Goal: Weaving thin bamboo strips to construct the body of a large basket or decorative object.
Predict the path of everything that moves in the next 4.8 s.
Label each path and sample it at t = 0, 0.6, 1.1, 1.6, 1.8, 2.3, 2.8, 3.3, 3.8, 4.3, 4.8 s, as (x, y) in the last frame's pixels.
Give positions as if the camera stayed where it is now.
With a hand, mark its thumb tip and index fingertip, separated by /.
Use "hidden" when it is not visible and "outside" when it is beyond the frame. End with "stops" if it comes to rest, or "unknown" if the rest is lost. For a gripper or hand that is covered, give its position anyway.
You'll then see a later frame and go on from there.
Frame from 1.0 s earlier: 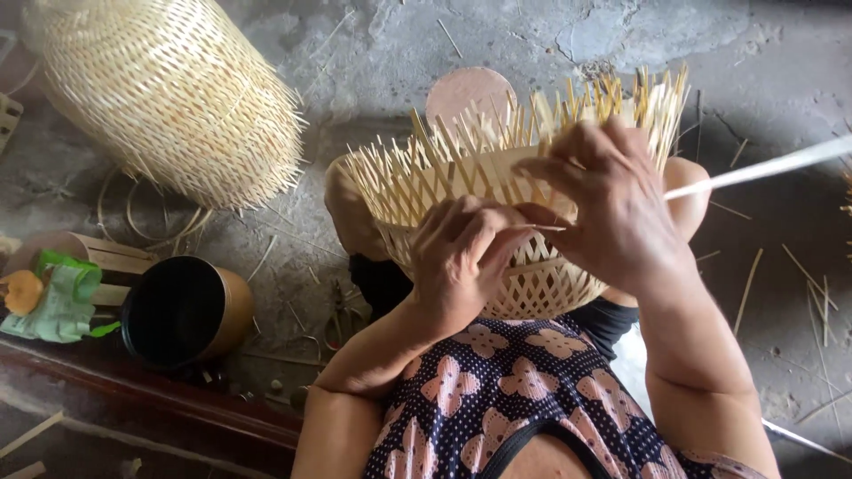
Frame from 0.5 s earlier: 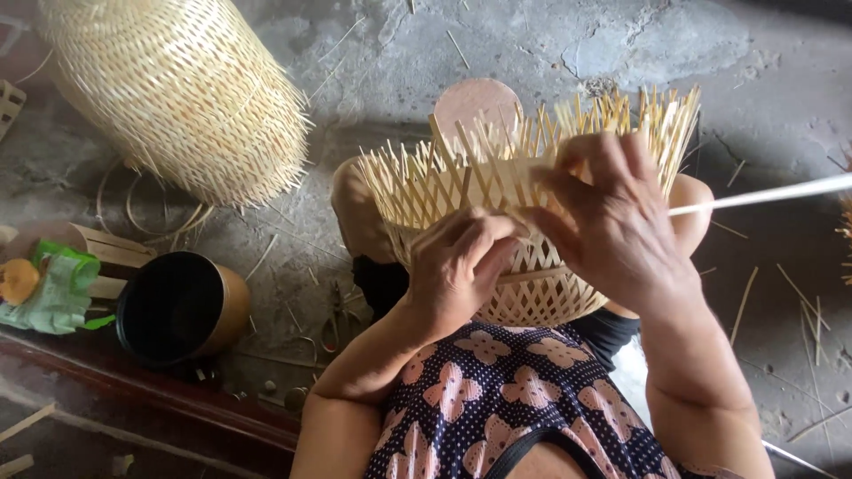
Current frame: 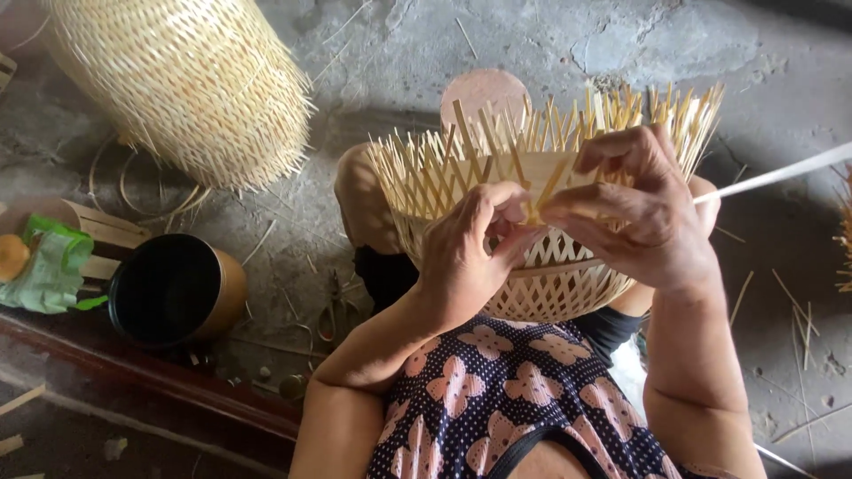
unfinished open-weave bamboo basket: (535, 210) (536, 210) (537, 213) (536, 206) (537, 207) (515, 212) (541, 192) (543, 188) (546, 175) (563, 162) (554, 208)
long thin bamboo strip: (743, 186) (742, 206) (739, 198) (725, 181) (728, 186) (775, 185) (819, 173) (786, 125) (784, 147) (784, 161) (723, 211)
left hand: (534, 226)/(515, 194) (517, 232)/(503, 227) (511, 229)/(496, 211) (512, 224)/(491, 199) (506, 225)/(496, 219) (445, 223)/(438, 220) (391, 196)/(377, 179) (517, 133)/(509, 111) (562, 116)/(556, 93) (482, 133)/(462, 102) (527, 249)/(510, 218)
right hand: (542, 231)/(552, 210) (526, 218)/(549, 190) (520, 219)/(535, 200) (518, 222)/(514, 198) (519, 233)/(521, 198) (542, 189)/(579, 116) (754, 196)/(742, 184) (702, 147)/(684, 126) (698, 160)/(683, 134) (696, 163)/(723, 134) (704, 206)/(682, 211)

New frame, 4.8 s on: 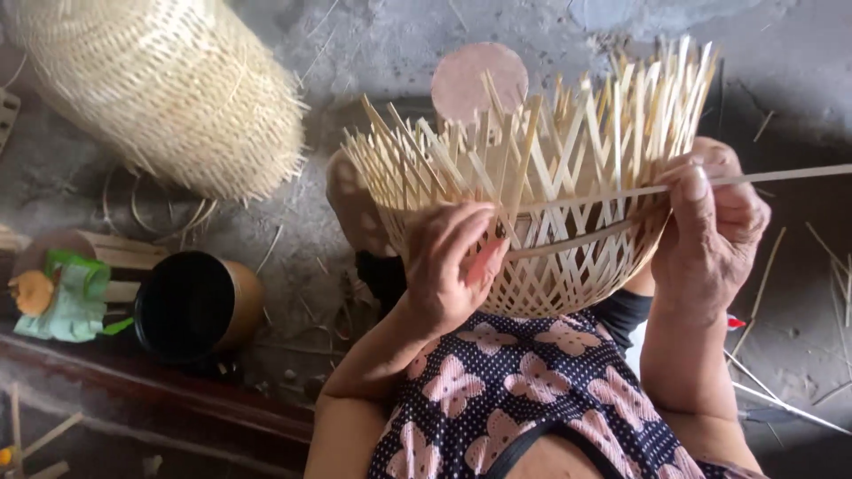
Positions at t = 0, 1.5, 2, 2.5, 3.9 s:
unfinished open-weave bamboo basket: (532, 197) (523, 182) (526, 179) (520, 178) (534, 172)
long thin bamboo strip: (719, 181) (673, 166) (684, 161) (719, 150) (714, 154)
left hand: (510, 241)/(485, 214) (523, 203)/(520, 198) (517, 196)/(520, 198) (514, 202)/(513, 201) (527, 265)/(522, 228)
right hand: (692, 181)/(670, 187) (559, 304)/(571, 227) (552, 305)/(562, 231) (552, 308)/(566, 242) (558, 261)/(571, 258)

